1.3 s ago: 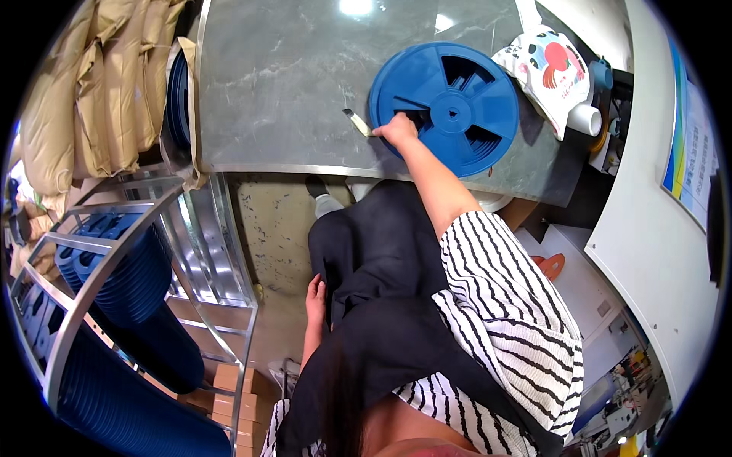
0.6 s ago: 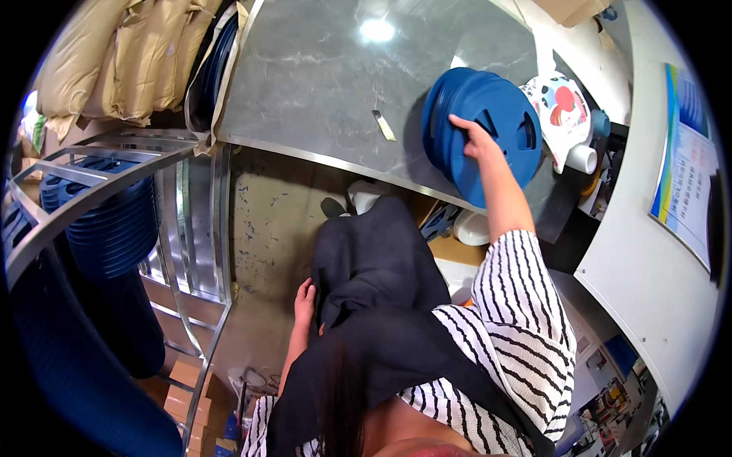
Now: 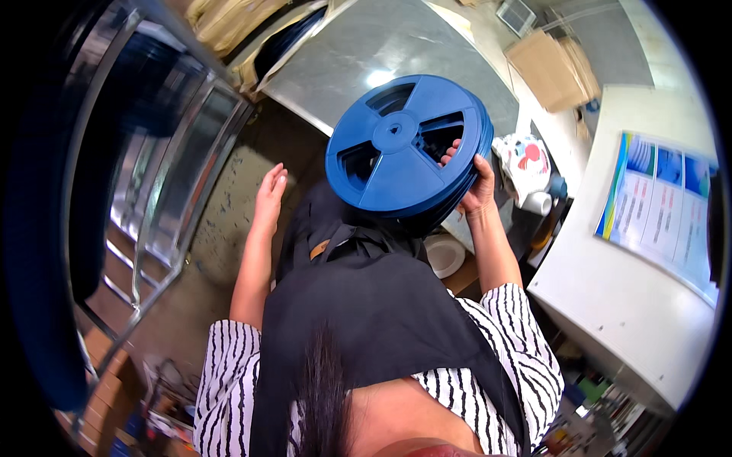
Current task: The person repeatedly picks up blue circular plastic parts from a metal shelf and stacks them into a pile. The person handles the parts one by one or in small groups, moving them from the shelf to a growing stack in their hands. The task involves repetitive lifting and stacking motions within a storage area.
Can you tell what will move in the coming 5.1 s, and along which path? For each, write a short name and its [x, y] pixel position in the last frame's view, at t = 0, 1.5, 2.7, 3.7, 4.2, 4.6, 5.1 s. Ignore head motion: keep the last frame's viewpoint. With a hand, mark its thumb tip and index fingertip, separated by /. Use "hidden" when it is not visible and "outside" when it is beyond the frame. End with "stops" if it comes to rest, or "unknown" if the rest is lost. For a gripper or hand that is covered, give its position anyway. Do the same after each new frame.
thick stack of blue plastic reels: [406, 149] [307, 171] [327, 200] [291, 227] [275, 226] [251, 227] [187, 248]
left hand: [283, 176]/[282, 165] [303, 179]/[341, 157] [340, 262]/[348, 229] [330, 256]/[323, 217] [311, 240]/[290, 209] [274, 245]/[248, 228] [208, 272]/[184, 252]
right hand: [477, 157]/[454, 141] [335, 185]/[322, 174] [346, 271]/[348, 256] [369, 170]/[374, 171] [291, 214]/[291, 220] [255, 251]/[249, 244] [195, 252]/[189, 244]

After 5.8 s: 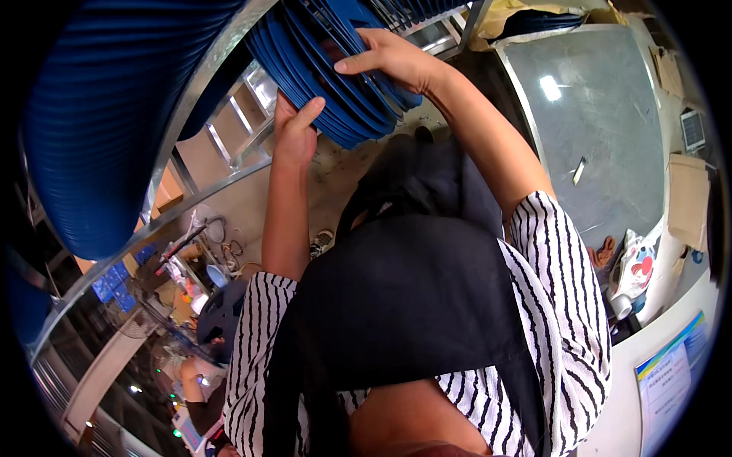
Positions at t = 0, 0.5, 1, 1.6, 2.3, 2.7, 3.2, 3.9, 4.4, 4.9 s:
thick stack of blue plastic reels: [332, 69] [341, 31] [329, 43] [327, 50] [325, 65] [316, 69] [327, 49] [328, 29] [333, 23] [322, 29]
left hand: [322, 98]/[305, 65] [323, 56]/[303, 29] [313, 63]/[297, 34] [314, 73]/[300, 44] [312, 93]/[300, 61] [296, 88]/[280, 56] [318, 52]/[305, 27] [300, 20]/[289, 10] [292, 20]/[291, 14] [269, 38]/[277, 32]
right hand: [337, 69]/[322, 49] [329, 16]/[339, 2] [413, 40]/[419, 51] [420, 29]/[404, 29] [359, 30]/[356, 8] [363, 33]/[361, 10] [392, 50]/[395, 31] [404, 82]/[407, 69] [406, 93]/[409, 80] [421, 111]/[422, 97]

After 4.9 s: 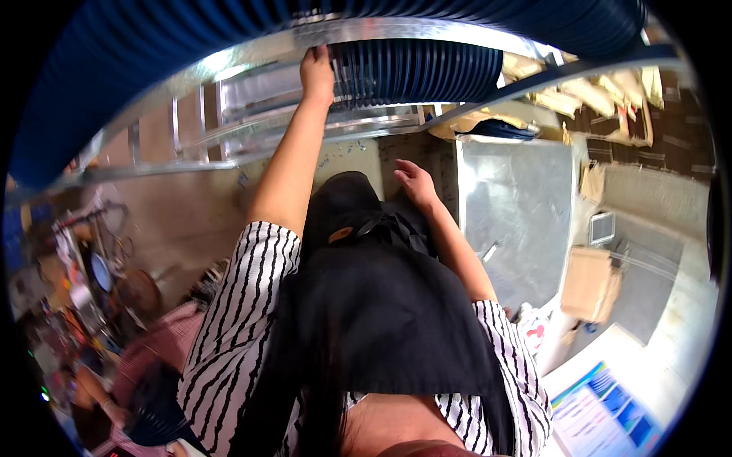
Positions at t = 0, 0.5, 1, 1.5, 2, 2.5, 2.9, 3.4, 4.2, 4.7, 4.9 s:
single blue plastic reel: [335, 75] [300, 159] [295, 174] [296, 160] [297, 157] [309, 104] [335, 98] [337, 87] [341, 73] [350, 66] [350, 66]
left hand: [321, 44]/[327, 44] [285, 188]/[296, 171] [286, 218]/[300, 201] [286, 209]/[303, 194] [281, 220]/[283, 195] [279, 167]/[277, 143] [316, 126]/[327, 114] [317, 82]/[330, 71] [329, 67]/[327, 58] [327, 65]/[336, 49] [314, 53]/[327, 51]
right hand: [395, 173]/[397, 161] [398, 134]/[397, 113] [347, 76]/[356, 54] [336, 85]/[344, 60] [339, 91]/[348, 60] [370, 149]/[367, 120] [420, 251]/[416, 225] [424, 252]/[420, 225] [421, 252]/[417, 227] [413, 250]/[410, 227] [411, 251]/[410, 228]

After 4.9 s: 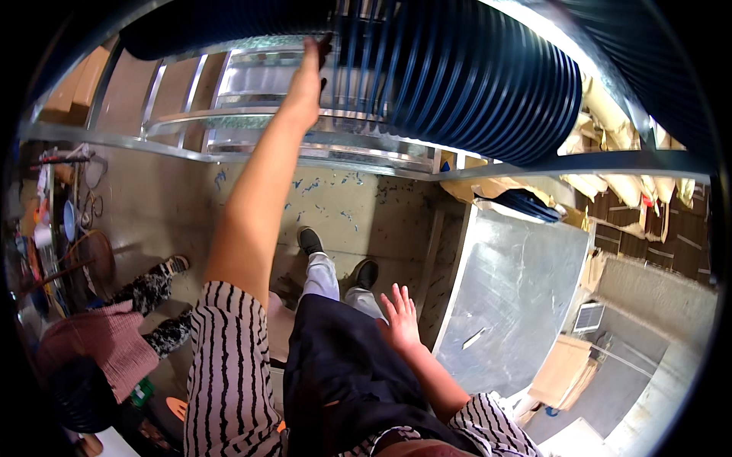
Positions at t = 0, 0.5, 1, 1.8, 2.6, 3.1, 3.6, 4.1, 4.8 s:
small stack of blue plastic reels: hidden hidden [350, 36] [320, 75] [302, 115] [285, 129] [255, 169] [270, 265] [294, 338]
left hand: [308, 39]/[330, 45] [347, 32]/[362, 59] [354, 46]/[366, 63] [345, 94]/[347, 61] [316, 130]/[321, 98] [296, 164]/[306, 136] [264, 204]/[277, 179] [265, 260]/[293, 262] [286, 335]/[302, 321]
right hand: [380, 322]/[384, 295] [377, 327]/[384, 306] [351, 314]/[359, 293] [331, 295]/[342, 276] [355, 51]/[398, 17] [365, 58]/[404, 25] [339, 282]/[364, 263] [364, 302]/[375, 290] [465, 309]/[470, 306]

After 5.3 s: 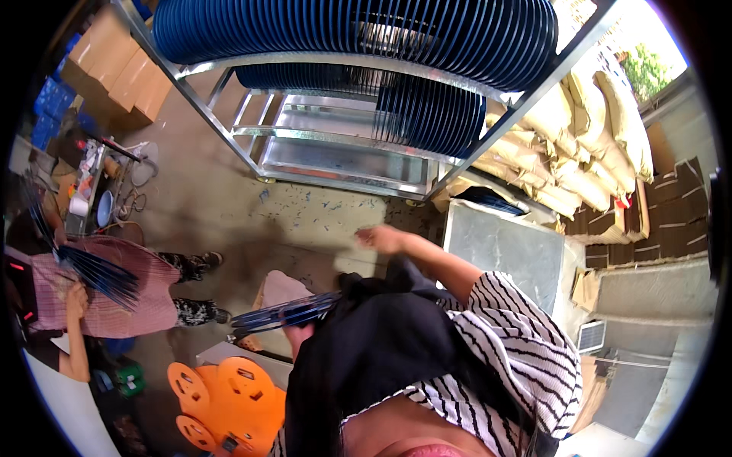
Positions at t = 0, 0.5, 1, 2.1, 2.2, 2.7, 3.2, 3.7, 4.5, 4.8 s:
small stack of blue plastic reels: [286, 314] [279, 252] [316, 235] [283, 257] [282, 253] [292, 242] [288, 255] [299, 211] [307, 234] [328, 240]
small bunch of blue plastic reels: hidden hidden hidden [394, 108] [394, 108] [390, 111] [394, 120] [334, 193] [311, 227] [332, 241]
left hand: [279, 307]/[292, 299] [290, 255]/[288, 246] [328, 248]/[310, 239] [265, 259]/[274, 253] [269, 254]/[277, 247] [288, 247]/[292, 243] [288, 246]/[290, 242] [305, 200]/[322, 194] [292, 249]/[310, 231] [293, 256]/[307, 241]
right hand: [355, 245]/[352, 234] [306, 279]/[300, 253] [326, 257]/[323, 253] [416, 114]/[419, 111] [407, 106]/[415, 100] [387, 83]/[409, 72] [408, 100]/[421, 100] [333, 217]/[339, 212] [333, 278]/[334, 261] [348, 278]/[331, 264]

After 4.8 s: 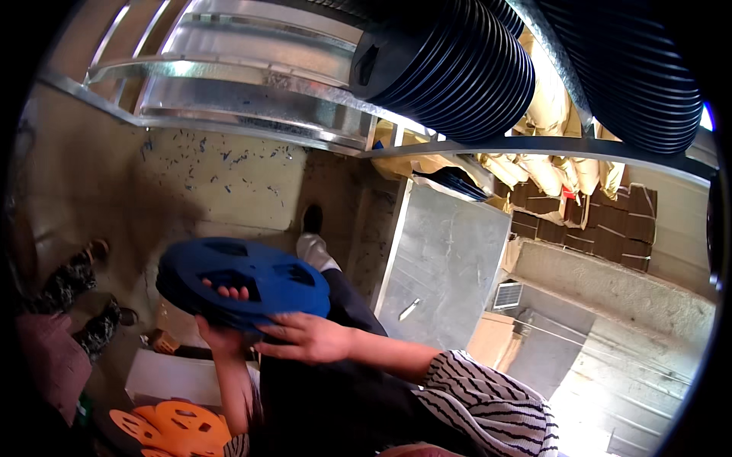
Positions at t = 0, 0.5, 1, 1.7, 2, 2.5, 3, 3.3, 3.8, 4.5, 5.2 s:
small stack of blue plastic reels: [242, 283] [249, 251] [283, 292] [264, 285] [265, 290] [268, 289] [259, 276] [266, 269] [292, 261] [267, 245] [210, 273]
small bunch of blue plastic reels: [246, 272] [245, 242] [284, 283] [264, 276] [266, 280] [269, 277] [260, 263] [266, 259] [292, 253] [272, 237] [215, 263]
blue plastic reel disc: hidden hidden hidden hidden [424, 54] [421, 49] [395, 232] [426, 243] [416, 244] [422, 252] [385, 203]
left hand: [195, 320]/[207, 277] [226, 293]/[227, 272] [263, 312]/[266, 300] [248, 313]/[249, 299] [248, 314]/[251, 301] [252, 314]/[254, 301] [231, 294]/[236, 282] [232, 283]/[238, 271] [258, 275]/[265, 263] [243, 268]/[246, 252] [185, 300]/[190, 284]
right hand: [290, 350]/[262, 340] [388, 121]/[409, 91] [402, 31]/[452, 4] [418, 45]/[459, 25] [421, 37]/[450, 31] [436, 25]/[445, 23] [460, 255]/[456, 248] [428, 292]/[427, 287] [402, 286]/[420, 290] [399, 289]/[407, 279] [477, 277]/[460, 258]

